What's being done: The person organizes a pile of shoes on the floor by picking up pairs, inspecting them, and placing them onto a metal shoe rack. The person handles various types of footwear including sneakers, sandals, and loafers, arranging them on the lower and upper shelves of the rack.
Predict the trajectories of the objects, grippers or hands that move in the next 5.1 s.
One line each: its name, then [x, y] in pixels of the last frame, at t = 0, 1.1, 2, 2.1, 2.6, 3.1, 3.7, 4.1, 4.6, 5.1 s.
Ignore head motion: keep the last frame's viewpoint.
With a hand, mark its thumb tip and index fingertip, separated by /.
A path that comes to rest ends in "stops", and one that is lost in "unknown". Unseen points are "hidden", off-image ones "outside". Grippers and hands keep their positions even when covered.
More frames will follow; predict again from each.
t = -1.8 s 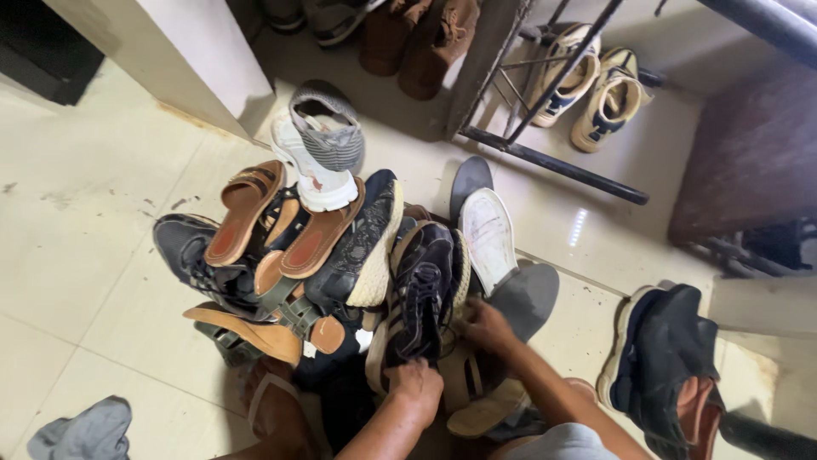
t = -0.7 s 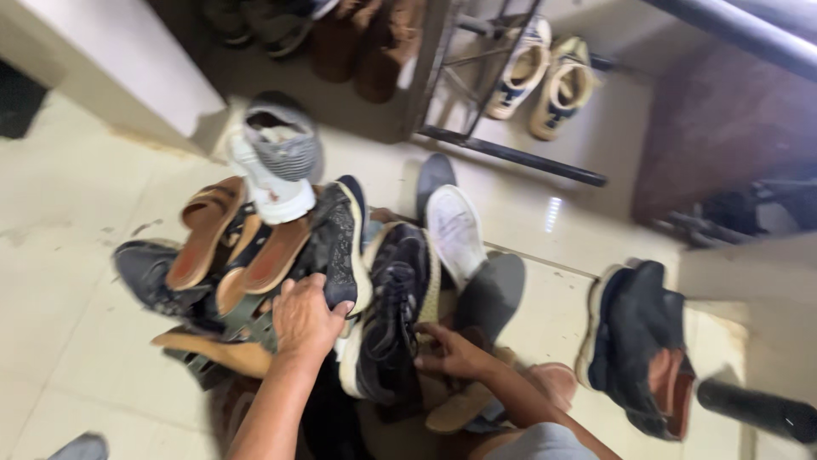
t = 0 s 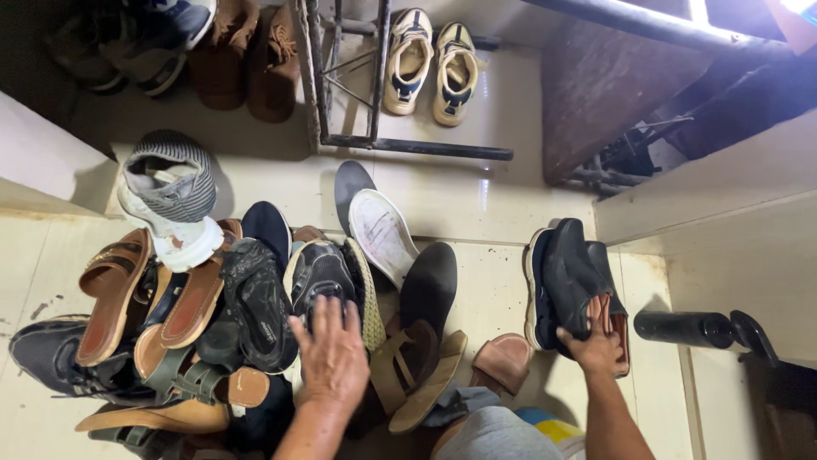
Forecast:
black loafer with brown lining: [566, 284] [437, 284] [557, 105] [572, 94] hidden hidden hidden hidden hidden hidden
black loafer with brown lining: [609, 307] [505, 289] [640, 59] hidden hidden hidden hidden hidden hidden hidden
dark sneaker with white stripes: [322, 284] [322, 284] [322, 284] [322, 284] [322, 284] [322, 284] [322, 284] [322, 284] [326, 366] [335, 339]
left hand: [343, 343]/[343, 298] [483, 366]/[487, 320] [542, 207]/[590, 170] [557, 201]/[601, 160] [414, 44]/[415, 26] [435, 90]/[431, 39] [367, 310]/[348, 226] [343, 330]/[295, 257] [328, 294]/[304, 261] [289, 303]/[278, 294]
right hand: [560, 335]/[596, 315] [485, 360]/[489, 322] [638, 87]/[700, 5] [622, 25]/outside [534, 86]/[559, 46] [505, 108]/[534, 68] [424, 219]/[440, 163] [419, 260]/[422, 211] [337, 381]/[358, 341] [328, 415]/[351, 382]

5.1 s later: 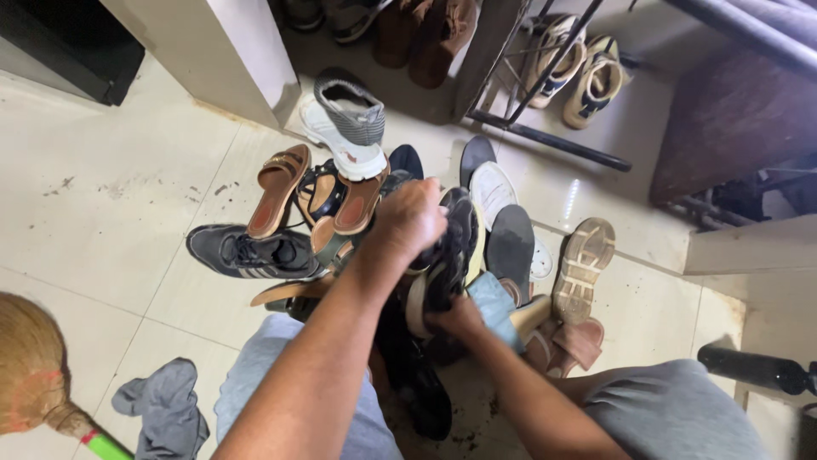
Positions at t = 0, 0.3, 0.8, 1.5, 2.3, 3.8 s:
dark sneaker with white stripes: [444, 262] [459, 231] [465, 140] [423, 151] [426, 114] [477, 157]
black patterned shoe with cream sole: [470, 239] [470, 239] [470, 239] [459, 245] [446, 276] [496, 226]
left hand: [442, 207]/[436, 196] [448, 239]/[458, 209] [458, 209]/[471, 134] [430, 147]/[383, 120] [438, 141]/[396, 118] [489, 205]/[463, 169]
right hand: [428, 321]/[447, 304] [468, 265]/[479, 253] [471, 181]/[474, 172] [456, 265]/[481, 255] [444, 292]/[457, 276] [497, 283]/[510, 272]

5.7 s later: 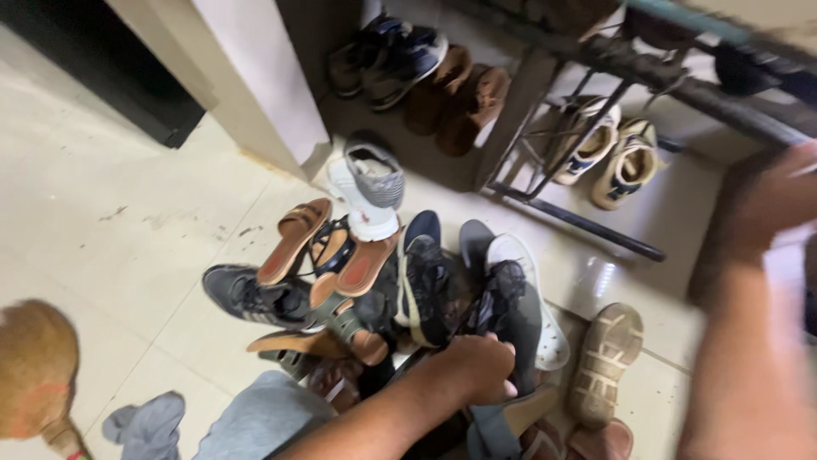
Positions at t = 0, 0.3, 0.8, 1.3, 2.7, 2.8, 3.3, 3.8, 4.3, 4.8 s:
black patterned shoe with cream sole: [424, 289] [424, 289] [456, 302] [478, 313] [453, 294] [455, 298] [482, 270] [467, 256] stops
dark brown knit shoe: [414, 395] [414, 395] [414, 395] [414, 395] [414, 395] [414, 395] [414, 395] [414, 395] [425, 367] [418, 374]
left hand: [507, 392]/[497, 363] [444, 324]/[434, 308] [352, 249]/[332, 223] [357, 248]/[343, 229] [403, 278]/[383, 249] [405, 278]/[382, 248] [403, 275]/[384, 248] [408, 275]/[389, 249] [400, 269]/[382, 249] [320, 229]/[299, 210]
right hand: [778, 96]/outside [433, 264]/[435, 252] [391, 311]/[418, 273] [407, 327]/[428, 303] [424, 334]/[454, 300] [434, 331]/[453, 309] [501, 287]/[503, 277] [483, 338]/[476, 349] [438, 363]/[446, 356] [449, 323]/[462, 302]

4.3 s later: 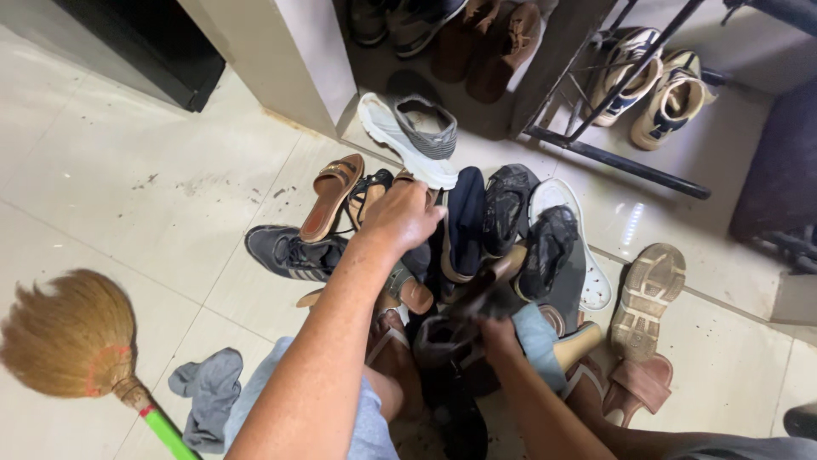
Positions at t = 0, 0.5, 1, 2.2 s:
left hand: [443, 210]/[421, 192] [357, 172]/[332, 156] [339, 264]/[335, 252] [288, 244]/[259, 227]
right hand: [475, 312]/[481, 305] [486, 271]/[498, 249] [415, 290]/[414, 262] [416, 272]/[414, 258]

